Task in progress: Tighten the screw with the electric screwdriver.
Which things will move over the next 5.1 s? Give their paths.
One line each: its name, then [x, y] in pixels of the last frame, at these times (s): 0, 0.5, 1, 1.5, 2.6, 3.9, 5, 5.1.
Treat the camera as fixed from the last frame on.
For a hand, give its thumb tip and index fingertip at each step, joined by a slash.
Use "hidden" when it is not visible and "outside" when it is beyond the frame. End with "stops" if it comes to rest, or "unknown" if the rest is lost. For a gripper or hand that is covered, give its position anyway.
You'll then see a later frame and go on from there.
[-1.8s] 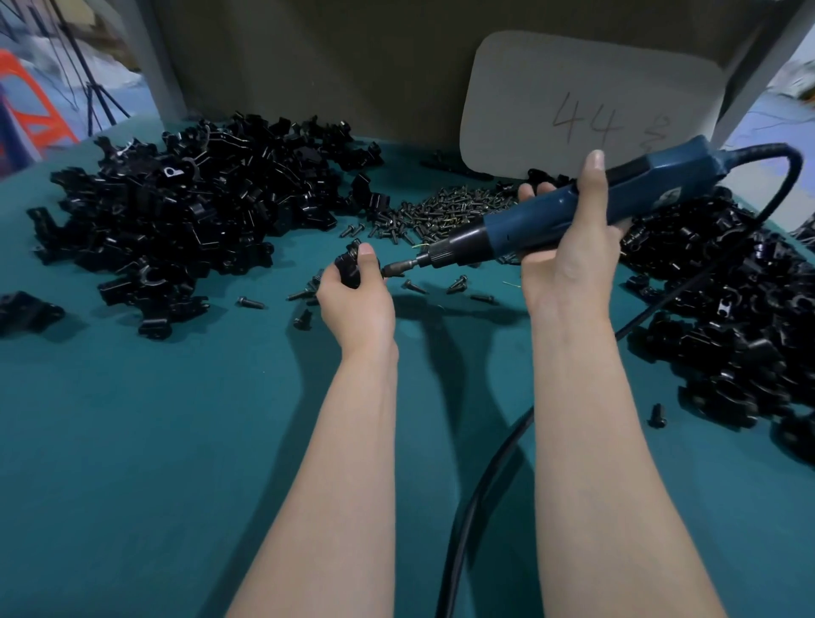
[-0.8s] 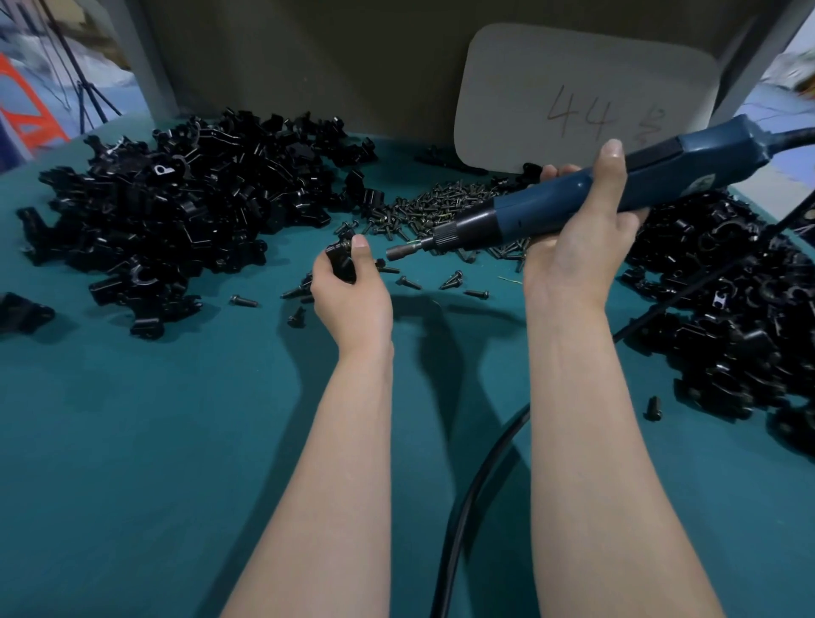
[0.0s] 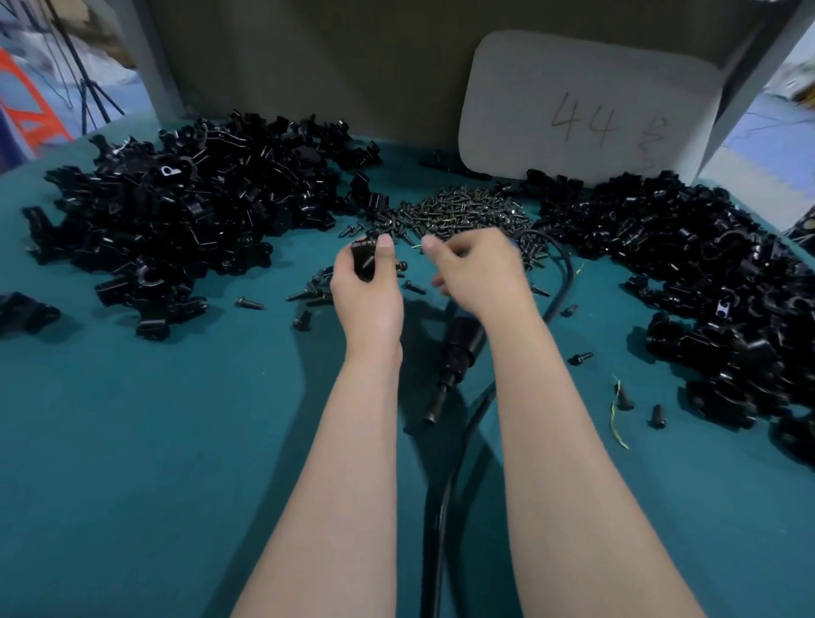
blue electric screwdriver: [476, 310] [476, 310] [476, 310] [476, 310] [476, 310] [476, 300] [530, 262] [534, 258]
black plastic ring clamp: [367, 257] [359, 264] [363, 258] [322, 256] [375, 260] [373, 260] [362, 264] [363, 265]
left hand: [382, 233]/[389, 244] [370, 238]/[380, 253] [378, 234]/[385, 245] [329, 232]/[343, 244] [388, 242]/[395, 248] [381, 239]/[392, 250] [374, 250]/[375, 258] [374, 250]/[375, 258]
right hand: [427, 232]/[431, 261] [394, 257]/[392, 258] [407, 249]/[403, 252] [407, 260]/[402, 257] [415, 262]/[422, 257] [449, 265]/[507, 254] [548, 191]/[524, 216] [545, 196]/[535, 216]

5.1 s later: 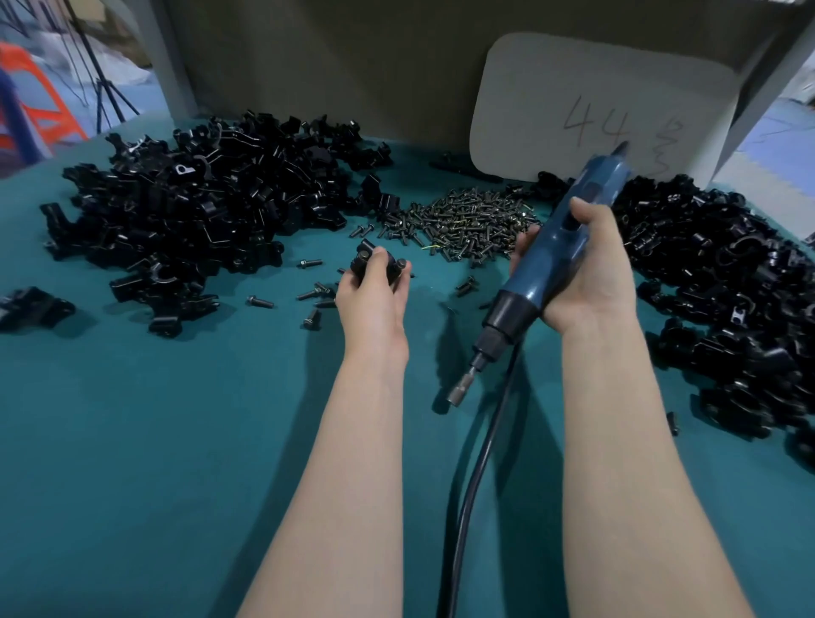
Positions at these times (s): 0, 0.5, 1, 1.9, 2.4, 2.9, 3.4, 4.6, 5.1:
blue electric screwdriver: [548, 261] [569, 260] [568, 268] [558, 260] [561, 255] [568, 237] [566, 232] [582, 186] [588, 170]
right hand: [559, 198]/[548, 218] [612, 195]/[586, 210] [615, 213]/[605, 226] [598, 215]/[603, 231] [600, 208]/[603, 226] [597, 196]/[611, 206] [587, 192]/[610, 201] [556, 155]/[607, 140] [541, 144]/[579, 130]

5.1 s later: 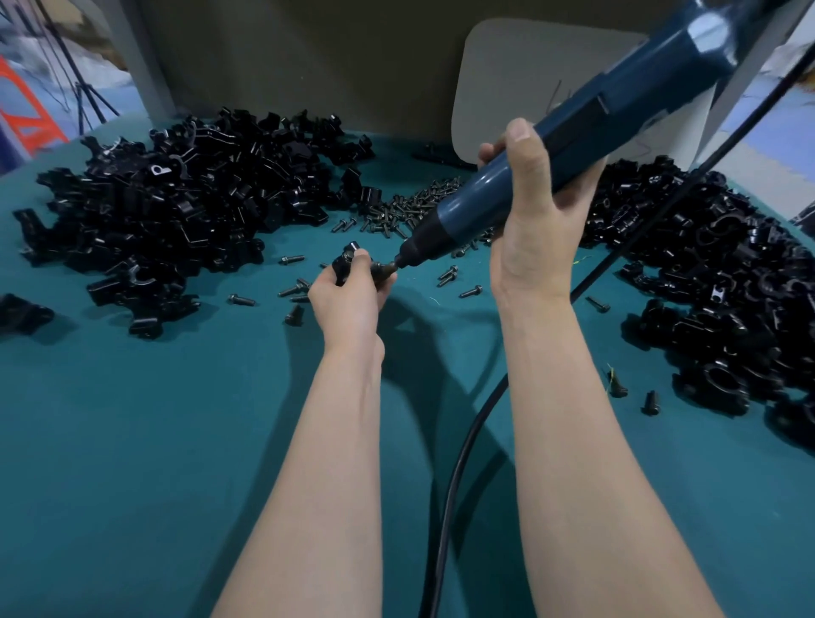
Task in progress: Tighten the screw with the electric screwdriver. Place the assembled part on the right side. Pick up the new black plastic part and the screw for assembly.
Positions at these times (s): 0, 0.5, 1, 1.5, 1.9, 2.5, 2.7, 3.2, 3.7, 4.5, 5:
blue electric screwdriver: [554, 153] [587, 163] [510, 279] [489, 290] [487, 291] stops
black plastic ring clamp: [353, 266] [385, 271] [374, 251] [409, 260] [522, 248] [801, 410] outside hidden hidden hidden hidden
black plastic clamp half: hidden hidden hidden hidden hidden hidden hidden hidden hidden [353, 170] [536, 210]
left hand: [358, 250]/[368, 263] [393, 257]/[402, 274] [397, 245]/[381, 229] [428, 265]/[399, 251] [531, 242]/[522, 218] [780, 374]/[772, 372] [785, 380]/[773, 383] [748, 307]/[727, 339] [273, 223]/[279, 215] [287, 187]/[280, 199] [523, 191]/[535, 203]
right hand: [505, 128]/[544, 112] [588, 99]/[593, 92] [484, 246]/[554, 218] [480, 249]/[536, 240] [541, 231]/[519, 256] [786, 395]/[790, 414] [810, 407]/[806, 396] [775, 351]/[763, 344] [324, 217]/[312, 198] [338, 172]/[339, 164] [592, 220]/[572, 199]

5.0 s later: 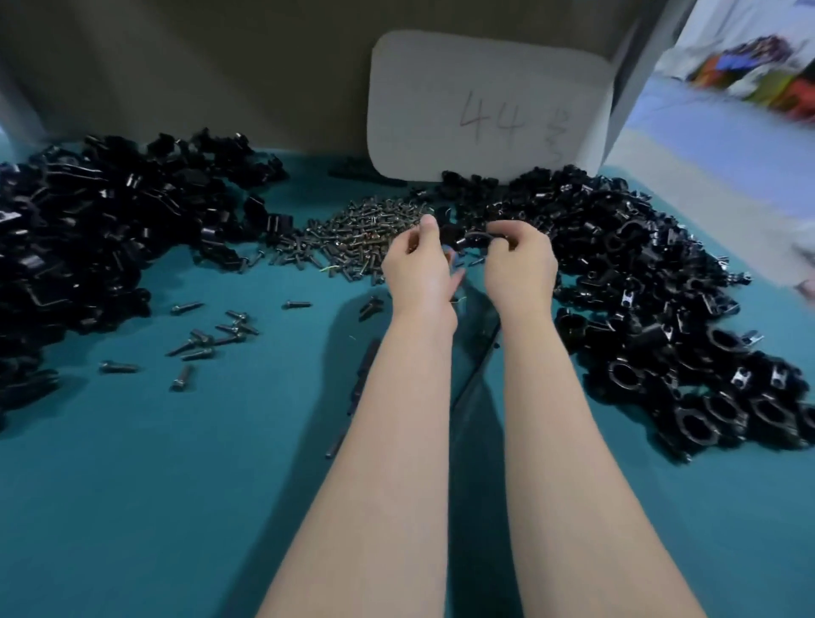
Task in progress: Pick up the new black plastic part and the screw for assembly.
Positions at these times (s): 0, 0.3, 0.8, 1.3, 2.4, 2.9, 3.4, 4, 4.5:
black plastic clamp half: [446, 237] [479, 221] [463, 214] [343, 257] [303, 273] [311, 273] [309, 269] [304, 277] [274, 287]
black plastic clamp half: hidden hidden hidden [415, 254] [350, 257] [328, 267] [326, 258] [319, 260] [285, 294]
left hand: [431, 218]/[443, 231] [470, 206]/[467, 213] [474, 198]/[477, 201] [350, 262]/[352, 235] [318, 273]/[316, 269] [304, 267]/[258, 227] [331, 256]/[339, 259] [320, 261]/[335, 273] [260, 277]/[283, 285]
right hand: [505, 240]/[485, 219] [523, 253]/[536, 217] [542, 238]/[543, 231] [406, 253]/[410, 239] [344, 254]/[358, 255] [333, 259]/[336, 261] [338, 261]/[335, 255] [338, 265]/[327, 259] [371, 318]/[365, 304]

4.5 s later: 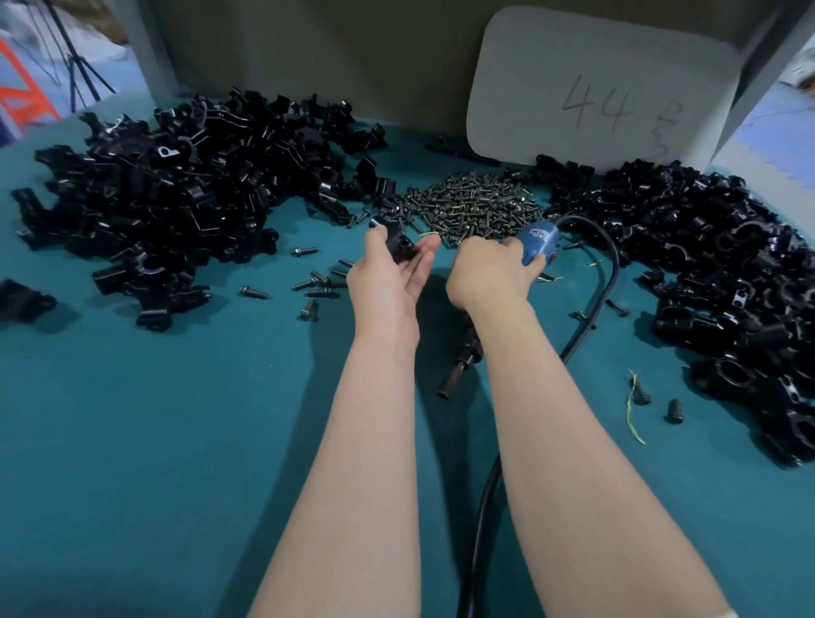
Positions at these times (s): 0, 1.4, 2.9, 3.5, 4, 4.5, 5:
black plastic clamp half: [395, 240] [426, 232] [419, 250] [423, 248] [410, 248] [398, 239] [396, 233]
black plastic clamp half: [404, 247] [439, 223] [428, 255] [431, 253] [418, 253] [412, 246] [410, 235]
left hand: [384, 229]/[404, 238] [444, 217]/[441, 224] [429, 246]/[420, 263] [446, 236]/[425, 265] [404, 228]/[420, 240] [405, 224]/[413, 233] [413, 220]/[416, 227]
right hand: [469, 284]/[464, 271] [454, 220]/[453, 217] [437, 216]/[437, 226] [437, 211]/[446, 230] [471, 288]/[466, 270] [445, 226]/[441, 226] [436, 237]/[430, 236]

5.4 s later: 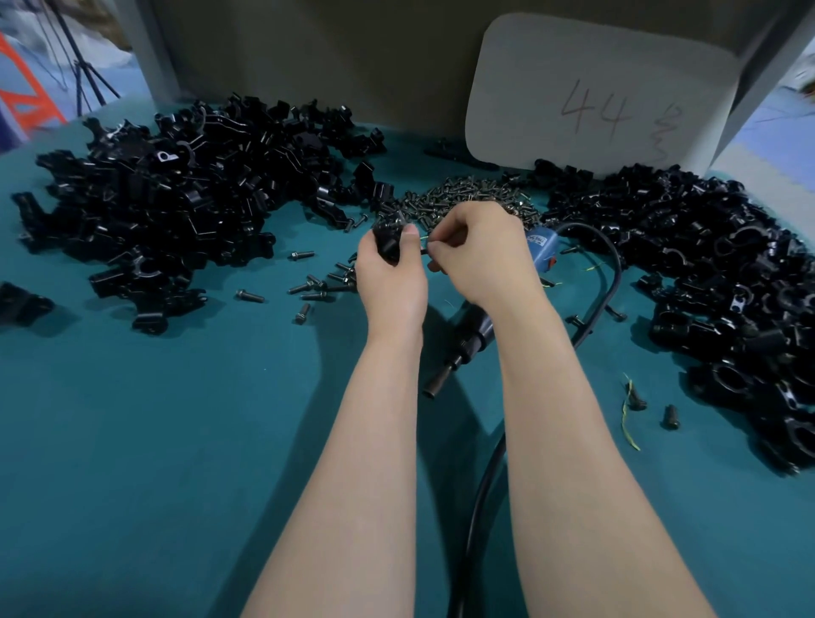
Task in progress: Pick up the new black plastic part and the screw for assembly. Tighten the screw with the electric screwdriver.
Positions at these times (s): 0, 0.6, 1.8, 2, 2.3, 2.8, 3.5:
blue electric screwdriver: [490, 301] [490, 301] [531, 240] [517, 247] [527, 226] [540, 210] [575, 218]
black plastic clamp half: [388, 238] [384, 236] [382, 245] [379, 243] [384, 244] [393, 247] [395, 261]
black plastic clamp half: [401, 237] [397, 236] [398, 253] [394, 252] [400, 253] [404, 252] [403, 266]
left hand: [407, 222]/[401, 228] [402, 225]/[404, 230] [401, 237]/[403, 246] [394, 236]/[397, 245] [400, 239]/[397, 246] [408, 260]/[411, 251] [412, 247]/[406, 263]
right hand: [438, 240]/[429, 243] [418, 237]/[420, 239] [559, 192]/[551, 198] [589, 183]/[535, 196] [606, 165]/[543, 182] [618, 150]/[567, 164] [630, 163]/[604, 186]

